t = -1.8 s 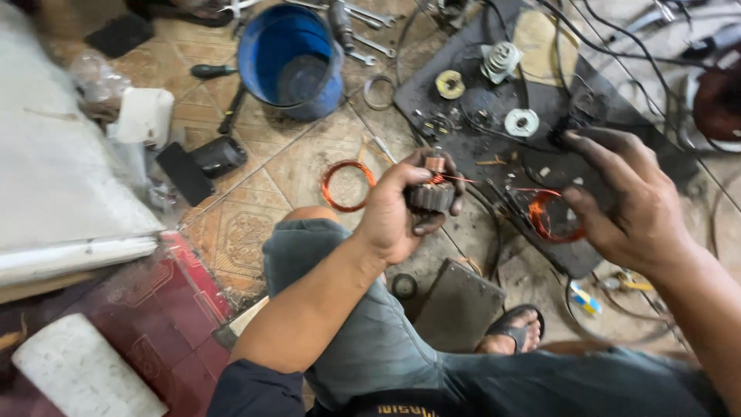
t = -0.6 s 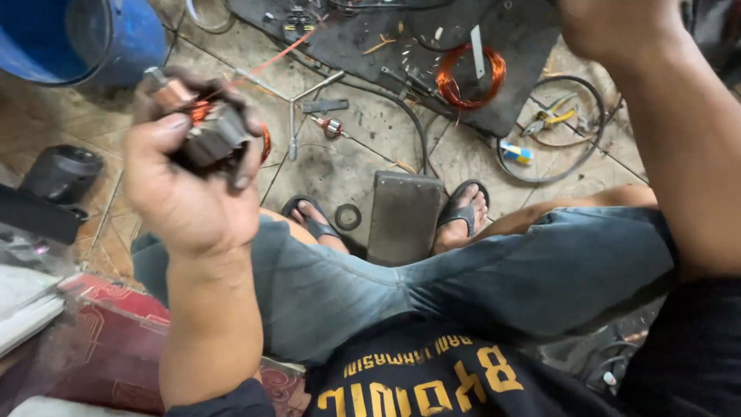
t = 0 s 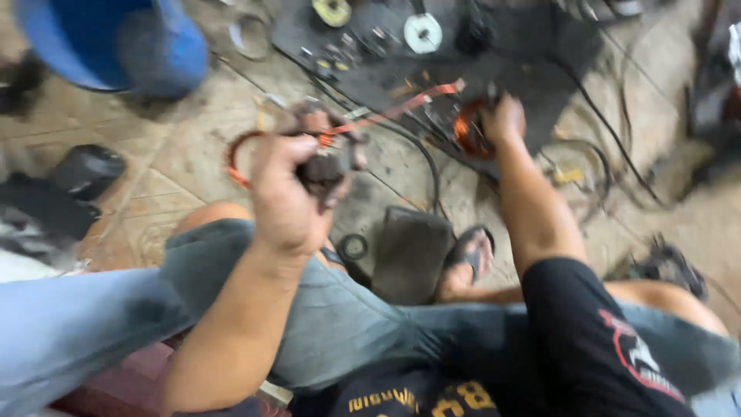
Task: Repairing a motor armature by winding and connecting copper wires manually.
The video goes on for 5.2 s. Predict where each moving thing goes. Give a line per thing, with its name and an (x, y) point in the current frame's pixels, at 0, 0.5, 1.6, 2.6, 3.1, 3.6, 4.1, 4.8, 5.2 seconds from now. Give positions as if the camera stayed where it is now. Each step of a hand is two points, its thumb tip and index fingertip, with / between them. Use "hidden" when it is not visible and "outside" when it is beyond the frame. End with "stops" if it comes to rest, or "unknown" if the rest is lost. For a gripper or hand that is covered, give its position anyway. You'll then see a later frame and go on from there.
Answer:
copper-wound motor armature: (323, 154) (346, 164) (402, 173) (368, 168) (379, 166) (373, 169) (375, 164) (378, 94) (382, 89)
flat metal scraping blade: (491, 97) (556, 39) (512, 288) (433, 168) (427, 161) (425, 188) (403, 230) hidden hidden
left hand: (309, 145)/(326, 116) (332, 162)/(350, 123) (407, 186)/(417, 151) (374, 166)/(372, 141) (385, 170)/(385, 142) (393, 183)/(384, 145) (377, 172)/(373, 132) (377, 93)/(378, 58) (376, 86)/(380, 52)
right hand: (487, 109)/(502, 100) (542, 45)/(550, 41) (486, 177)/(486, 170) (436, 172)/(408, 152) (400, 163)/(407, 169) (410, 161)/(416, 170) (447, 153)/(416, 134) (444, 97)/(438, 54) (461, 40)/(445, 21)

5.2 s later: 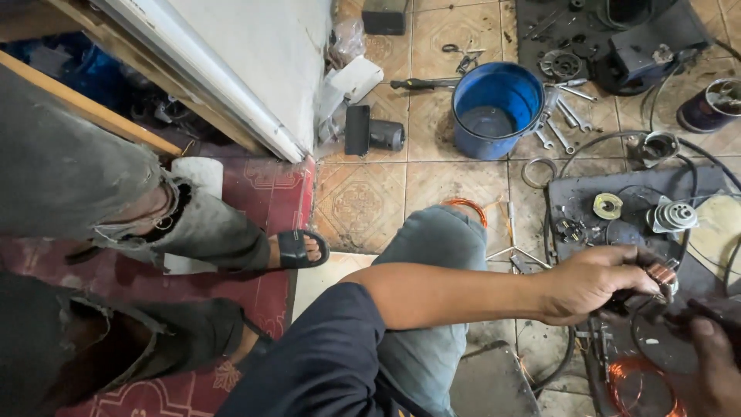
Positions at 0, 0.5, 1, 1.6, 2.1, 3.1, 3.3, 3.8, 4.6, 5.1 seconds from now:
copper-wound motor armature: (646, 287) (658, 292) (654, 299) (626, 312) (625, 318) (628, 329) (632, 330) (631, 329) stops
flat metal scraping blade: hidden hidden hidden (671, 332) (658, 338) (669, 350) (673, 349) (668, 350) (663, 346) outside
left hand: (646, 282)/(667, 271) (660, 293)/(676, 277) (657, 303)/(677, 286) (625, 318)/(648, 302) (624, 325)/(649, 307) (630, 336)/(655, 321) (629, 340)/(655, 324) (630, 338)/(655, 323) (627, 338)/(651, 321) (618, 342)/(650, 329)
right hand: (700, 326)/(693, 305) (703, 323)/(712, 299) (710, 354)/(703, 332) (671, 348)/(700, 356) (658, 353)/(680, 352) (669, 349)/(686, 369) (670, 345)/(690, 369) (668, 352)/(687, 377) (662, 350)/(679, 371) outside

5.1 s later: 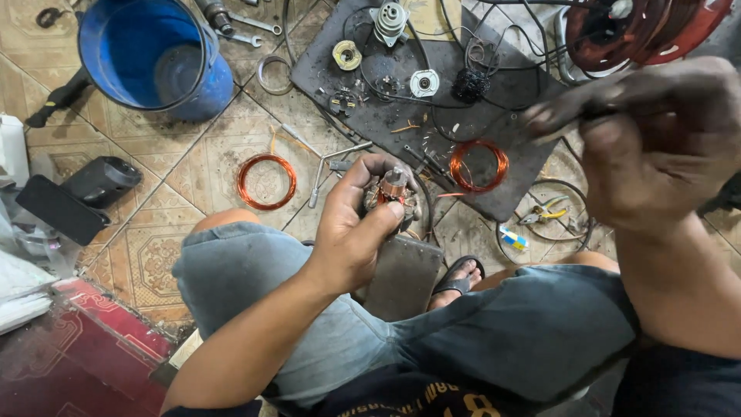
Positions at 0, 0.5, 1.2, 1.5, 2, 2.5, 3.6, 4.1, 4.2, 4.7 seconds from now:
copper-wound motor armature: (391, 196) (397, 201) (396, 207) (401, 209) (411, 228) (414, 227) (389, 209) (380, 194) (382, 192) (400, 174)
flat metal scraping blade: (591, 116) hidden hidden hidden hidden hidden hidden (424, 195) (424, 193) (441, 167)
left hand: (394, 212)/(403, 176) (398, 221)/(410, 183) (396, 235)/(416, 196) (400, 233)/(416, 191) (406, 259)/(431, 214) (405, 256)/(435, 215) (403, 223)/(402, 183) (396, 207)/(386, 167) (397, 204)/(388, 165) (411, 190)/(395, 149)
right hand: (573, 136)/(604, 106) (426, 223)/(430, 195) (448, 251)/(459, 227) (424, 234)/(433, 211) (432, 259)/(452, 245) (433, 256)/(453, 245) (546, 141)/(534, 124) (432, 215)/(448, 204) (432, 212)/(447, 202) (440, 184)/(457, 176)

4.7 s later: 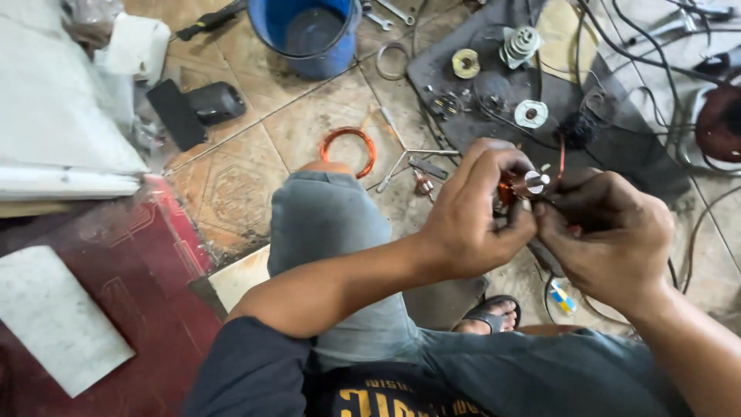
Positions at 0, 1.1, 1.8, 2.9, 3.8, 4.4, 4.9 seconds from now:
copper-wound motor armature: (519, 189) (500, 184) (505, 192) (506, 201) (507, 196) (510, 206) (509, 204)
flat metal scraping blade: (550, 198) (530, 194) (534, 192) (529, 197) (529, 206) stops
left hand: (522, 208)/(526, 163) (506, 196)/(517, 167) (513, 198)/(524, 173) (512, 199)/(526, 177) (519, 206)/(521, 171) (530, 209)/(517, 180) (529, 205)/(517, 178)
right hand: (543, 214)/(566, 211) (530, 196)/(558, 208) (536, 207)/(563, 213) (540, 208)/(560, 223) (526, 213)/(547, 217) (532, 214)/(548, 216) (533, 211)/(545, 212)

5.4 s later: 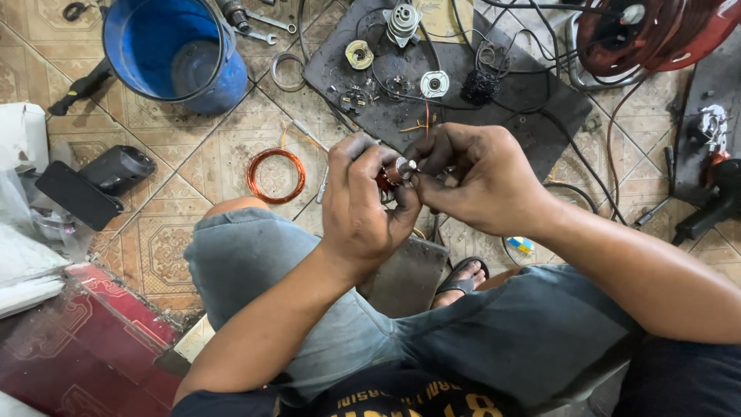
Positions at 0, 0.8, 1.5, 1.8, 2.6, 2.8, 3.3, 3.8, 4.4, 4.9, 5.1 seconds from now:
copper-wound motor armature: (394, 176) (390, 190) (419, 213) (415, 216) (435, 195) (470, 147) (630, 217) (625, 240) (622, 254) (622, 258) (620, 250)
flat metal scraping blade: (425, 174) (427, 186) (458, 225) (462, 227) (474, 201) (507, 175) (736, 252) (678, 260) (677, 274) (698, 278) (679, 268)
left hand: (407, 177)/(393, 153) (409, 199)/(404, 171) (428, 235)/(435, 194) (425, 239)/(430, 198) (433, 212)/(449, 176) (474, 153)/(490, 126) (624, 204)/(660, 190) (624, 237)/(647, 221) (620, 253)/(653, 235) (622, 254)/(653, 232) (618, 248)/(650, 224)
right hand: (424, 177)/(434, 175) (436, 187)/(431, 190) (450, 238)/(464, 227) (452, 241)/(463, 229) (464, 219)/(474, 205) (520, 183)/(511, 174) (721, 260)/outside (655, 268)/(678, 274) (649, 282)/(684, 290) (651, 276)/(709, 307) (652, 267)/(704, 300)

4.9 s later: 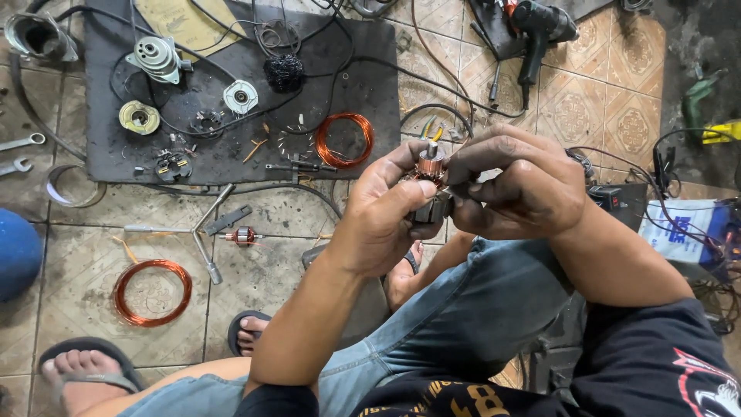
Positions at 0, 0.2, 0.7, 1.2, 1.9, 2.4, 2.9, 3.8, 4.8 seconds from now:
copper-wound motor armature: (428, 189) (422, 185) (396, 178) (411, 187) (412, 189) (415, 199) (416, 192) (413, 183) (393, 164)
flat metal scraping blade: (477, 181) (464, 177) (438, 177) (441, 181) (436, 181) (445, 189) (448, 193) (436, 180) (419, 161)
left hand: (425, 188)/(436, 149) (417, 186)/(428, 146) (412, 194)/(409, 152) (426, 192)/(427, 169) (424, 189)/(430, 163) (434, 201)/(437, 175) (430, 196)/(435, 170) (434, 192)/(417, 166) (408, 181)/(396, 146)
right hand: (449, 201)/(497, 200) (448, 188)/(492, 195) (454, 170)/(439, 176) (452, 175)/(443, 200) (446, 185)/(437, 203) (449, 194)/(440, 207) (453, 205)/(430, 191) (445, 188)/(422, 194) (430, 173)/(416, 187)

